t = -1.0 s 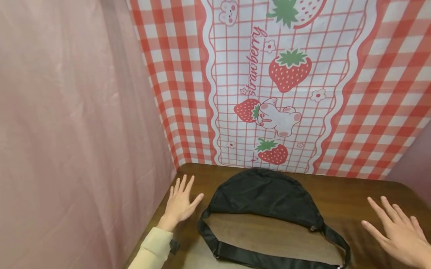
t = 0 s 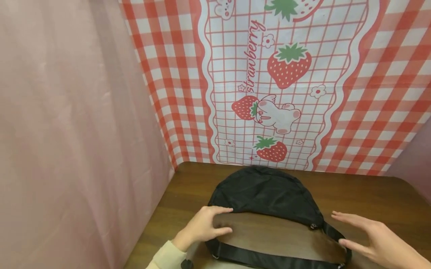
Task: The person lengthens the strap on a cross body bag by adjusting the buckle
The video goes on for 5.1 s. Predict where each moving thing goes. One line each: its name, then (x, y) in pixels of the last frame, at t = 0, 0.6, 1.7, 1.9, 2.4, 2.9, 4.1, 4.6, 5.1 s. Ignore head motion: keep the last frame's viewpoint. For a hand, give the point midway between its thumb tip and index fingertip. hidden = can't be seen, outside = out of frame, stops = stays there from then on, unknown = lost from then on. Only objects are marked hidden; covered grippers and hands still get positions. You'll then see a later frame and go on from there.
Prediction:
left hand: (236, 218) (244, 247) (233, 223) (236, 222) (278, 199) (289, 198) (290, 197) (289, 197) (295, 195)
right hand: (334, 227) (329, 259) (325, 222) (319, 210) (293, 192) (293, 195) stops

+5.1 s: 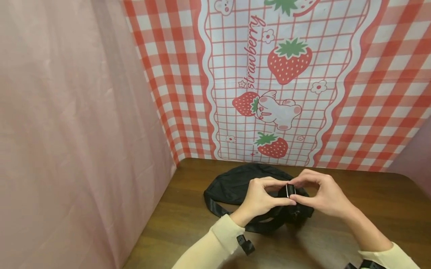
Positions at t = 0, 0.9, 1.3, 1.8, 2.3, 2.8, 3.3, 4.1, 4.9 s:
right hand: (292, 191) (292, 191) (292, 188) (296, 185) (297, 181) (292, 182) (292, 182) (298, 180) (298, 179)

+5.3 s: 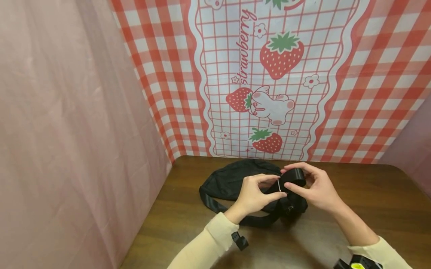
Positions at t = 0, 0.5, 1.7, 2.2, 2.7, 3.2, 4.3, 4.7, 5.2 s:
left hand: (286, 184) (282, 181) (270, 176) (273, 177) (275, 179) (277, 179) (273, 178) (271, 180) (276, 184)
right hand: (289, 175) (289, 182) (283, 188) (284, 188) (280, 189) (280, 189) (285, 190) (284, 189) (279, 184)

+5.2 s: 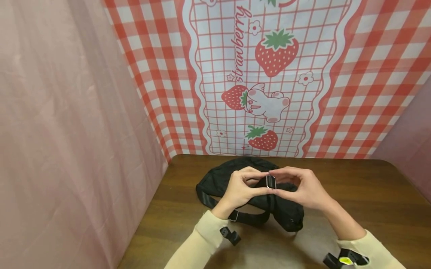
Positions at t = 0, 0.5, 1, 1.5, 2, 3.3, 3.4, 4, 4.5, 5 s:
right hand: (275, 181) (277, 176) (275, 180) (277, 181) (280, 183) (281, 182) (281, 183) (280, 180) (282, 177) (283, 174)

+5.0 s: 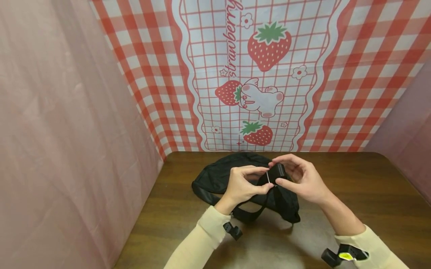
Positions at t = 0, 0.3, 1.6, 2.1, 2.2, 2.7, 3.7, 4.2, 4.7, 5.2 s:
left hand: (273, 177) (273, 176) (269, 169) (266, 168) (264, 166) (262, 170) (256, 167) (267, 177) (269, 183) (268, 179)
right hand: (278, 170) (278, 166) (273, 181) (274, 182) (275, 183) (273, 178) (282, 181) (279, 181) (273, 185) (274, 181)

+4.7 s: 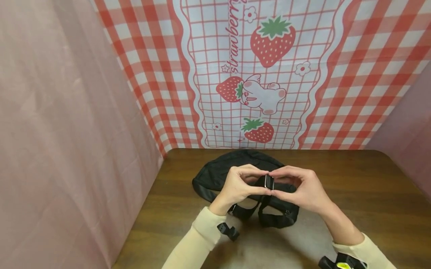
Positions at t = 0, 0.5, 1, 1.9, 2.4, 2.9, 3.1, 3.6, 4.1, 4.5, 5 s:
left hand: (271, 181) (270, 177) (276, 181) (278, 182) (274, 179) (271, 176) (273, 177) (274, 178) (270, 172) (263, 165) (256, 165)
right hand: (275, 184) (277, 180) (277, 182) (281, 181) (276, 180) (279, 170) (279, 172) (279, 170) (277, 173) (267, 186) (272, 186)

